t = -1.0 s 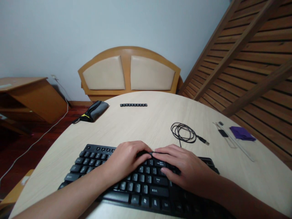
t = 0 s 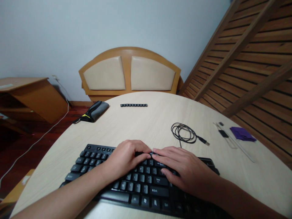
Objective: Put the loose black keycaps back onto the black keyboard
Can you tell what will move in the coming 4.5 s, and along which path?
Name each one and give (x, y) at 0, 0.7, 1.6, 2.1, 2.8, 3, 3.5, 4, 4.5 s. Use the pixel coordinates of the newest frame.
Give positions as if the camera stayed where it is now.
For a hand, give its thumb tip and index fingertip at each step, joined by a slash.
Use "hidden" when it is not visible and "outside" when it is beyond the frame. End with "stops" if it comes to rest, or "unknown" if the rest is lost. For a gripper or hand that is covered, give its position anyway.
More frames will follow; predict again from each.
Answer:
black keyboard: (148, 181) (148, 181) (148, 181) (148, 181) (148, 181) (148, 181) (156, 177) stops
black keycap: (146, 105) (146, 105) (146, 105) (145, 111) (143, 118) (144, 127) (152, 146) (155, 150) (156, 151)
left hand: (151, 156)/(155, 157) (151, 155)/(154, 156) (146, 133)/(146, 132) (147, 111)/(149, 103) (141, 119)/(145, 119) (142, 128)/(145, 127) (152, 148)/(155, 145) (154, 152)/(158, 150) (154, 152)/(159, 150)
right hand: (164, 168)/(152, 158) (164, 168)/(151, 158) (175, 164)/(161, 160) (177, 166)/(163, 159) (177, 165)/(163, 159) (175, 164)/(163, 159) (169, 165)/(159, 153) stops

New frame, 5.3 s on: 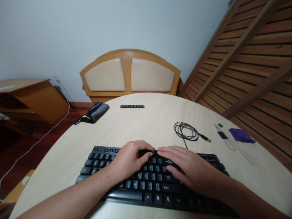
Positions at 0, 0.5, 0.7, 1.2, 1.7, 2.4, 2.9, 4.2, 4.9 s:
left hand: (152, 153)/(157, 152) (152, 154)/(156, 152) (152, 154)/(156, 152) (152, 153)/(156, 153) (152, 153)/(155, 153) (152, 154)/(157, 153) (151, 155)/(157, 153) (149, 149)/(150, 145) (142, 112)/(144, 103)

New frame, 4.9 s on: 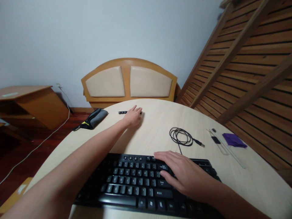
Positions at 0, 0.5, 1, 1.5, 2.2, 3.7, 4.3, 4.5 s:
black keycap: (141, 113) (142, 119) (131, 143) (136, 154) (139, 157) hidden (141, 157) (141, 157)
left hand: (140, 118)/(142, 109) (140, 122)/(144, 119) (129, 142)/(130, 145) (137, 156)/(141, 152) (138, 158)/(142, 157) (138, 158)/(145, 158) stops

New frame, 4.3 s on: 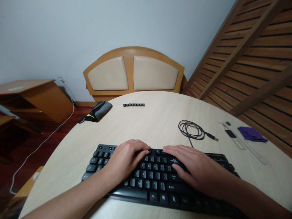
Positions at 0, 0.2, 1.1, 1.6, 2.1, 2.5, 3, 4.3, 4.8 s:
black keyboard: (159, 177) (159, 177) (159, 177) (164, 183) (178, 180) (171, 185) stops
black keycap: (144, 105) (144, 105) (144, 105) (144, 105) (144, 105) (144, 105) hidden (149, 150) (149, 155)
left hand: (148, 151)/(152, 151) (149, 152)/(152, 152) (148, 154)/(148, 148) (157, 169)/(152, 147) (163, 164)/(157, 142) (145, 124)/(145, 115) (146, 112)/(146, 104) (148, 153)/(152, 147) (149, 156)/(153, 153)
right hand: (174, 163)/(163, 152) (174, 164)/(163, 153) (173, 162)/(163, 153) (177, 163)/(170, 155) (170, 175)/(160, 150) (170, 173)/(160, 150) (171, 174)/(160, 150) (169, 178)/(158, 154) (168, 181)/(157, 156)

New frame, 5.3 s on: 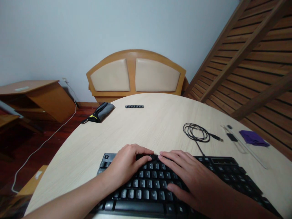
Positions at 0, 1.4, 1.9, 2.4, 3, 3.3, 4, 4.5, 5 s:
black keycap: (142, 106) (142, 106) (142, 106) (142, 106) (142, 106) (142, 106) (144, 108) (145, 108) (141, 128)
left hand: (151, 157)/(156, 155) (152, 159)/(155, 157) (153, 160)/(157, 159) (152, 159)/(157, 160) (150, 141)/(150, 141) (141, 118)/(143, 111) (143, 114)/(146, 108) (143, 113)/(146, 109) (140, 129)/(145, 127)

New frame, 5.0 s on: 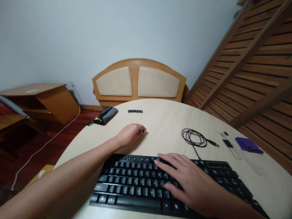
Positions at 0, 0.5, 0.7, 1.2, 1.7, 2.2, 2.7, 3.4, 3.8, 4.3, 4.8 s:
black keycap: (142, 131) (143, 150) (146, 153) (146, 156) (145, 153) (144, 154) (146, 152) (147, 155) hidden hidden hidden
left hand: (141, 132)/(146, 131) (144, 151)/(147, 149) (146, 155)/(149, 151) (148, 159)/(151, 158) (147, 157)/(150, 154) (143, 157)/(147, 154) (146, 155)/(149, 152) (146, 158)/(150, 157) (146, 157)/(151, 158) (146, 157)/(149, 159) (147, 164)/(150, 159)
right hand: (166, 185)/(154, 163) (166, 185)/(154, 163) (166, 186)/(154, 163) (167, 184)/(155, 163) (167, 184)/(155, 163) (166, 180)/(161, 156) (165, 180)/(160, 157) (166, 180)/(160, 157) (166, 179)/(160, 157) (165, 179)/(159, 157) (166, 180)/(157, 159)

